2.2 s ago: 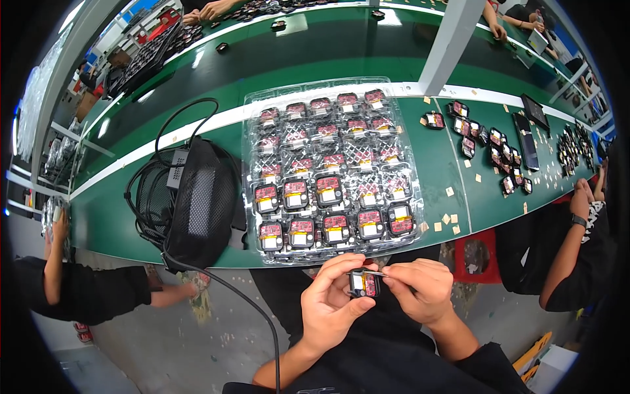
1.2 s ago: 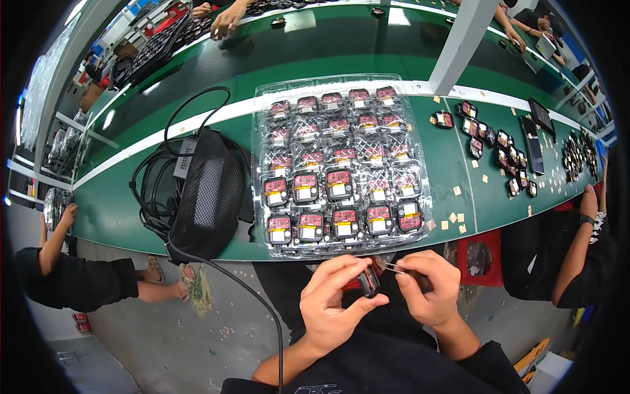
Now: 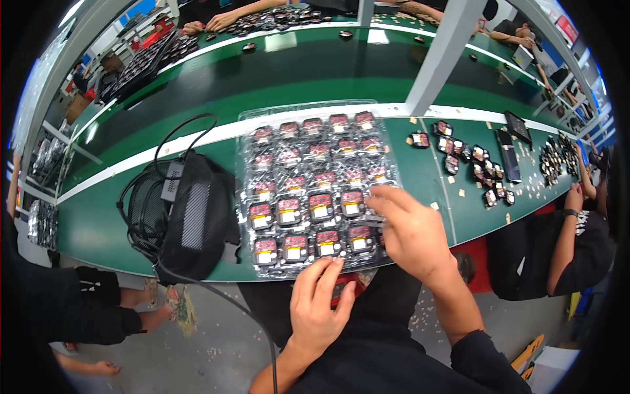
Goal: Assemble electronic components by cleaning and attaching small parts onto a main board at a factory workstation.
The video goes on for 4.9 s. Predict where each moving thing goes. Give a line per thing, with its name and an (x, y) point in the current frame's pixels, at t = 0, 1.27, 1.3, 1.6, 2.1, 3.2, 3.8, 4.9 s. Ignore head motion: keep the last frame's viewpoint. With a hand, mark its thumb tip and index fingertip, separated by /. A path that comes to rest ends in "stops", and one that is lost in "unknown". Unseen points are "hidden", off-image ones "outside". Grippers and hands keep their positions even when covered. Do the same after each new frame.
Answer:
metal tweezers: hidden (414, 299) (415, 296) (397, 271) (386, 270) (391, 286) (383, 270) (379, 301)
black module with red circuit board: (451, 164) (374, 286) (374, 286) (367, 283) (362, 280) (363, 278) (355, 281) (362, 297)
left hand: (347, 283)/(337, 260) (349, 292)/(358, 273) (348, 291)/(358, 273) (349, 291)/(353, 272) (345, 292)/(348, 273) (346, 290)/(345, 271) (337, 292)/(336, 273) (358, 306)/(342, 276)
right hand: (385, 225)/(369, 205) (377, 302)/(387, 276) (376, 300)/(386, 274) (375, 287)/(374, 268) (367, 283)/(365, 272) (368, 282)/(370, 274) (357, 285)/(359, 266) (360, 306)/(359, 281)

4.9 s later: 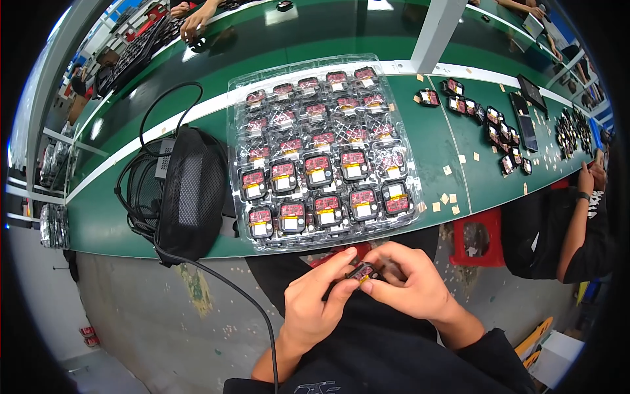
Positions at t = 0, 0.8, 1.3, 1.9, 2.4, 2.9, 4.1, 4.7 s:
metal tweezers: (386, 276) (391, 258) (373, 269) (362, 267) (368, 266) (385, 266) (367, 262) (369, 263)
black module with red circuit board: (362, 274) (368, 279) (347, 280) (347, 280) (351, 274) stops
left hand: (363, 282)/(345, 248) (382, 303)/(358, 268) (356, 304)/(335, 253) (357, 302)/(338, 253) (355, 289)/(345, 250) (334, 273)/(343, 244) (353, 296)/(343, 248) (360, 300)/(345, 251)
right hand: (365, 282)/(364, 254) (360, 280)/(361, 277) (369, 278)/(372, 254) (370, 273)/(371, 264) (372, 271)/(374, 261) (373, 274)/(372, 256) (383, 266)/(380, 253) (379, 268)/(378, 258)

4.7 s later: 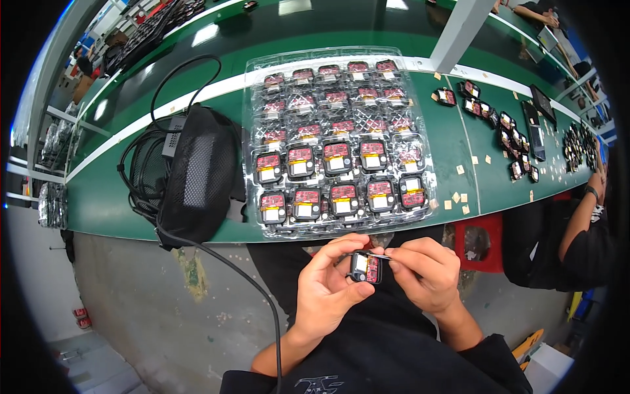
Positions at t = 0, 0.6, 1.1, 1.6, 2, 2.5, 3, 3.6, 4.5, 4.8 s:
metal tweezers: (381, 256) (381, 257) (383, 258) (378, 255) (375, 255) (401, 273) (411, 179) (426, 174) (470, 162) (445, 191)
black module with red circuit board: (366, 268) (367, 268) (369, 270) (366, 266) (362, 264) (373, 280) (414, 158) (407, 152) stops
black module with red circuit board: (446, 97) (446, 97) (446, 97) (446, 97) (446, 97) (446, 97) (446, 97) (446, 97) (455, 151) (390, 271)
left hand: (373, 293)/(359, 243) (376, 291)/(363, 245) (379, 292)/(366, 243) (373, 284)/(359, 241) (371, 286)/(357, 241) (385, 285)/(368, 258) (373, 258)/(359, 231) (364, 251)/(358, 227) (373, 266)/(368, 245) (390, 283)/(376, 243)
right hand: (391, 262)/(392, 251) (391, 262)/(390, 252) (393, 263)/(393, 254) (395, 263)/(389, 251) (393, 264)/(385, 252) (380, 298)/(389, 265) (428, 184)/(420, 167) (437, 197)/(414, 164) (445, 162)/(459, 157) (383, 298)/(408, 278)

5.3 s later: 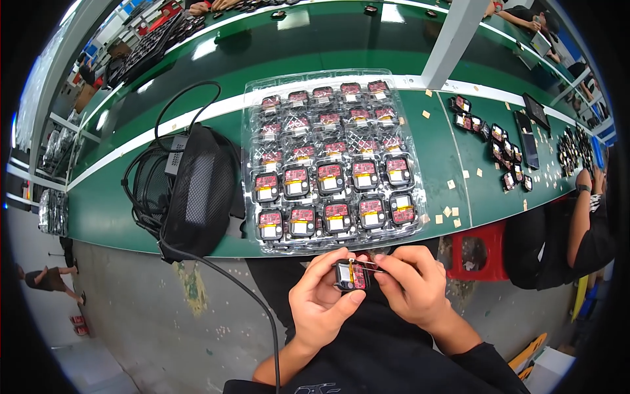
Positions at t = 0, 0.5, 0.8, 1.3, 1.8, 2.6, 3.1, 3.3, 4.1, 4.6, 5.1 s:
metal tweezers: (371, 267) (368, 265) (368, 265) (371, 265) (371, 266) (372, 266) (366, 265) (392, 257) (456, 221) (461, 215) (460, 224)
black module with red circuit board: (350, 276) (353, 276) (355, 276) (357, 275) (353, 273) (355, 273) (354, 273) (339, 273) (268, 150) stops
left hand: (363, 294)/(343, 248) (364, 294)/(346, 250) (365, 294)/(350, 250) (367, 293)/(354, 250) (361, 291)/(352, 247) (361, 290)/(353, 247) (362, 292)/(350, 248) (351, 293)/(334, 248) (264, 159)/(263, 148) (270, 161)/(264, 152) (288, 173)/(273, 147)
right hand: (374, 275)/(380, 257) (380, 268)/(381, 259) (380, 267)/(380, 260) (379, 270)/(381, 261) (379, 268)/(381, 260) (380, 270)/(380, 261) (377, 271)/(377, 263) (395, 261)/(400, 248) (455, 223)/(459, 214) (460, 216)/(462, 207) (475, 171)/(491, 154)

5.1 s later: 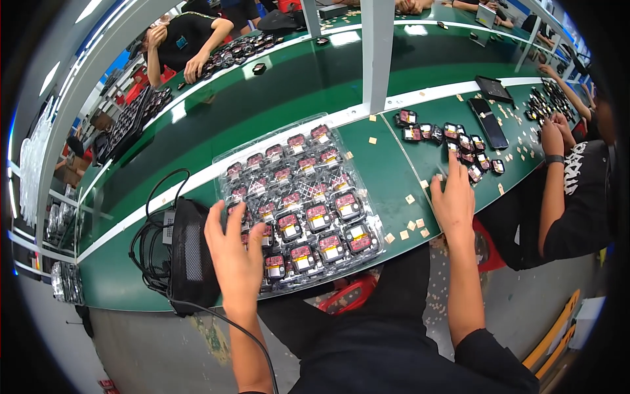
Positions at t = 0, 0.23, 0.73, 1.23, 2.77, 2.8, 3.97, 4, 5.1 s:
metal tweezers: (426, 234) (425, 239) (423, 250) (370, 285) (350, 289) (349, 289) (413, 243) (414, 242) (441, 213)
black module with red circuit board: hidden hidden (395, 234) (338, 295) (334, 299) (334, 299) (267, 267) (259, 255) (237, 183)
left hand: (259, 227)/(242, 208) (332, 271)/(320, 248) (374, 309)/(364, 285) (347, 313)/(331, 276) (346, 318)/(326, 283) (346, 318)/(326, 283) (289, 282)/(256, 266) (278, 267)/(247, 259) (242, 195)/(239, 194)
right hand: (439, 176)/(451, 154) (442, 174)/(455, 157) (389, 255)/(411, 227) (358, 300)/(363, 277) (359, 293)/(361, 285) (358, 293)/(361, 285) (399, 249)/(405, 241) (404, 244)/(410, 237) (437, 214)/(441, 211)

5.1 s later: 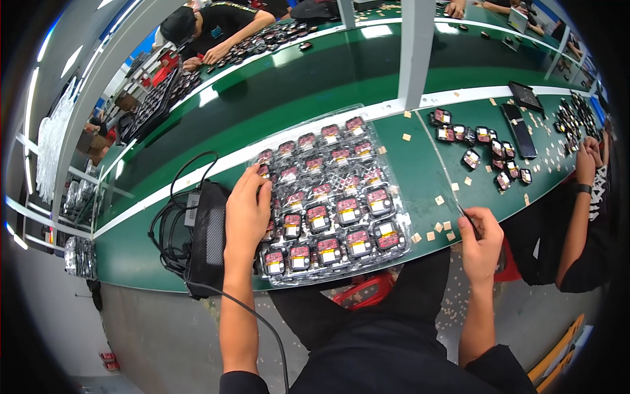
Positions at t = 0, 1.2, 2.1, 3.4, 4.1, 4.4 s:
metal tweezers: (466, 217) (461, 184) (462, 185) (424, 278) (368, 287) (355, 281)
black module with red circuit board: (263, 171) (265, 175) (263, 180) (254, 185) stops
black module with red circuit board: (471, 159) (456, 174) (456, 175) (395, 251) (332, 294) (332, 294)
left hand: (267, 184)/(264, 183) (272, 186)/(266, 171) (273, 195)/(266, 177) (296, 251)/(273, 217) (339, 321)/(328, 271) (335, 318)/(327, 269)
right hand: (462, 217)/(466, 215) (452, 178)/(462, 173) (452, 182)/(459, 171) (382, 278)/(410, 228) (354, 308)/(362, 270) (368, 286)/(367, 277)

